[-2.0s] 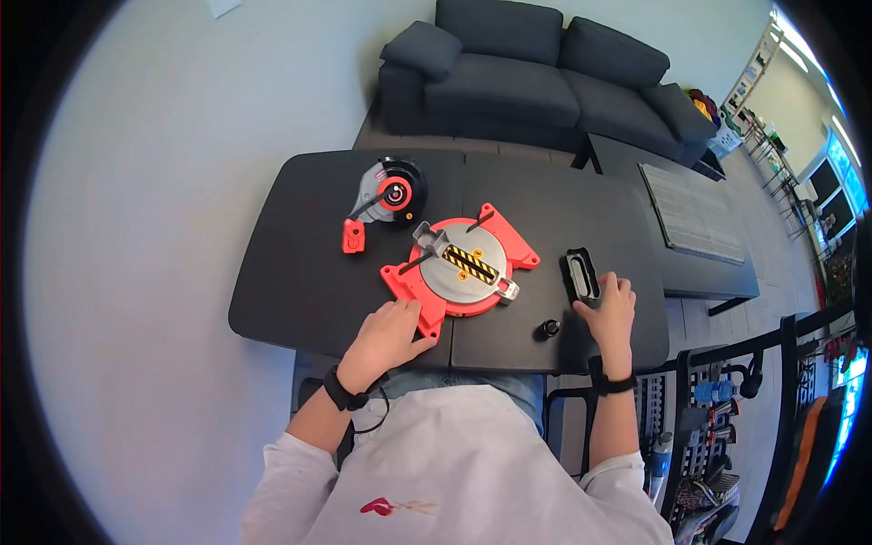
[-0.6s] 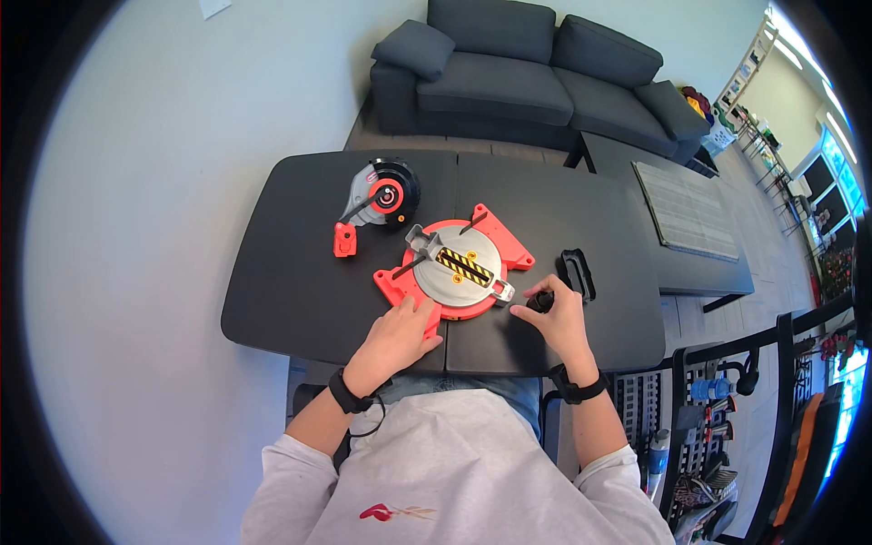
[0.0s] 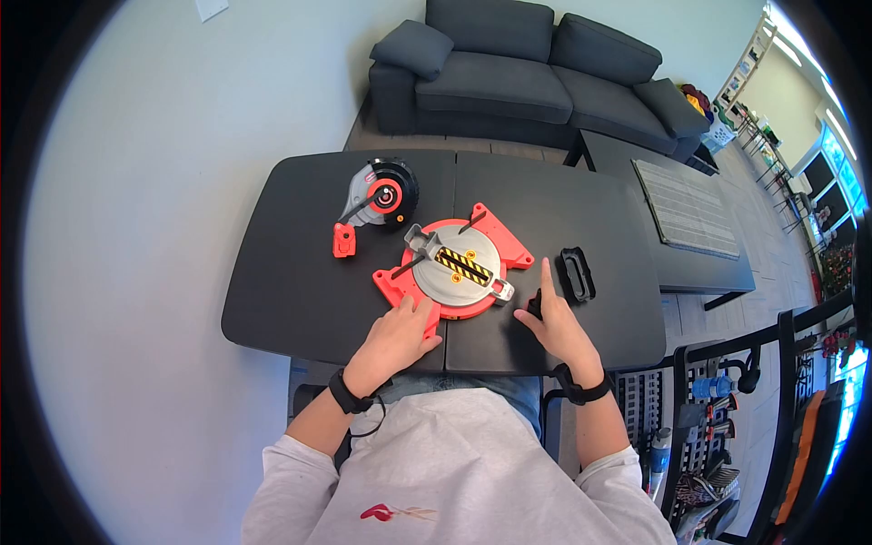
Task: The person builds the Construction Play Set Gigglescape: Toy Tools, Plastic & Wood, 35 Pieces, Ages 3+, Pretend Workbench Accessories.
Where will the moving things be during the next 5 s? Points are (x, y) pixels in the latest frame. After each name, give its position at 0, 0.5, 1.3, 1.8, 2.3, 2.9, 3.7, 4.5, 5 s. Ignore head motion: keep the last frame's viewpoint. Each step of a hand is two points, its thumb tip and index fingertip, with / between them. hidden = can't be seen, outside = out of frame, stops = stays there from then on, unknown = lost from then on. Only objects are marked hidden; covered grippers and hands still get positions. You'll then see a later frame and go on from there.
right hand: (517, 314)/(535, 273) (523, 322)/(538, 299) stops

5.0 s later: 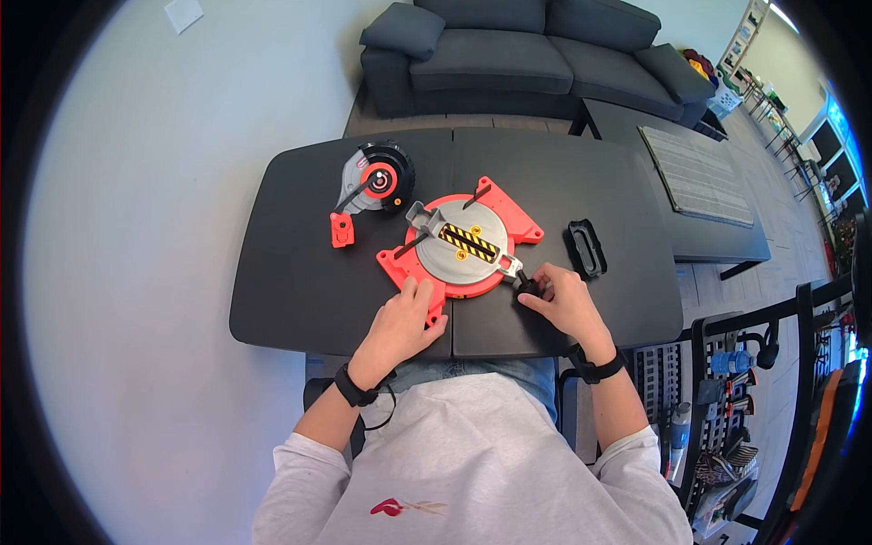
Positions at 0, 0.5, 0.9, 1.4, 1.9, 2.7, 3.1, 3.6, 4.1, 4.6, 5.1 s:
right hand: (523, 298)/(538, 284) (522, 298)/(537, 284) (518, 300)/(535, 288) (518, 301)/(533, 288) (519, 302)/(533, 288) (526, 287)/(534, 270) (528, 286)/(534, 269) (535, 280)/(534, 266) (511, 302)/(529, 269) (532, 288)/(537, 270) (539, 281)/(532, 258)

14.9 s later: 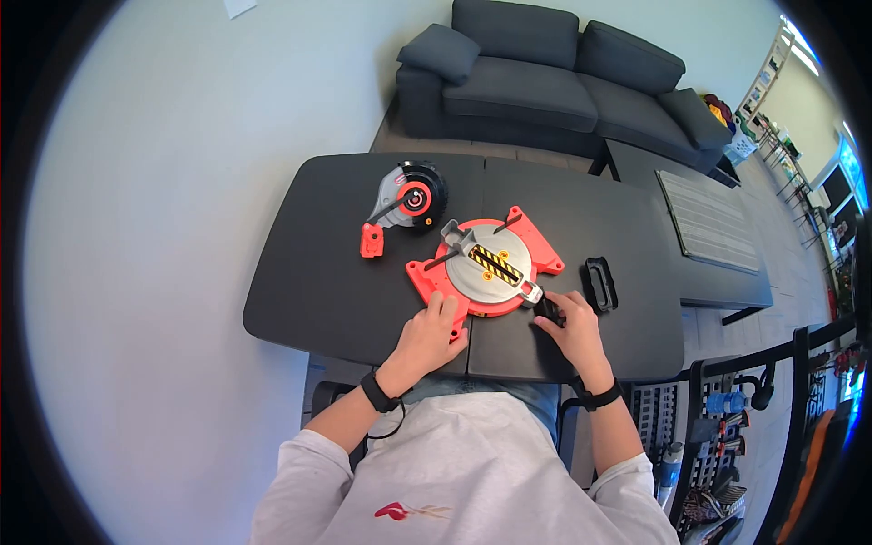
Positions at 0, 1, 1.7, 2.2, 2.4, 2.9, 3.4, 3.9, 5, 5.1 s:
right hand: (543, 317)/(548, 294) (557, 303)/(550, 289) (540, 315)/(550, 298) (537, 312)/(550, 291) (537, 316)/(551, 294) (551, 312)/(563, 302) (538, 318)/(546, 303) (539, 312)/(546, 298) (532, 322)/(542, 308) (532, 322)/(542, 309)

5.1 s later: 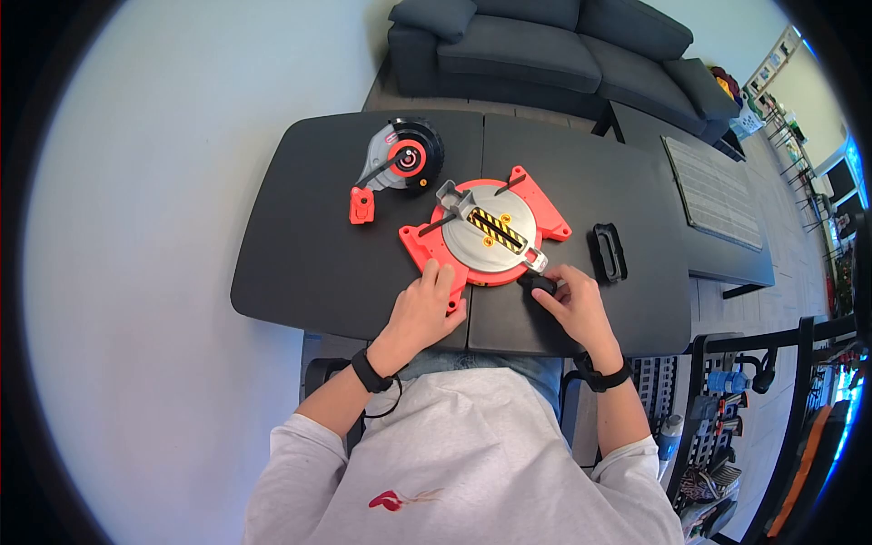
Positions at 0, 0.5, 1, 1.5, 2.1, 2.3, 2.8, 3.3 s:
right hand: (538, 293)/(548, 279) (541, 288)/(553, 275) (544, 281)/(559, 276) (543, 283)/(551, 275) (550, 289)/(556, 274) (550, 284)/(561, 273) (549, 279)/(564, 279) (550, 278)/(566, 279)

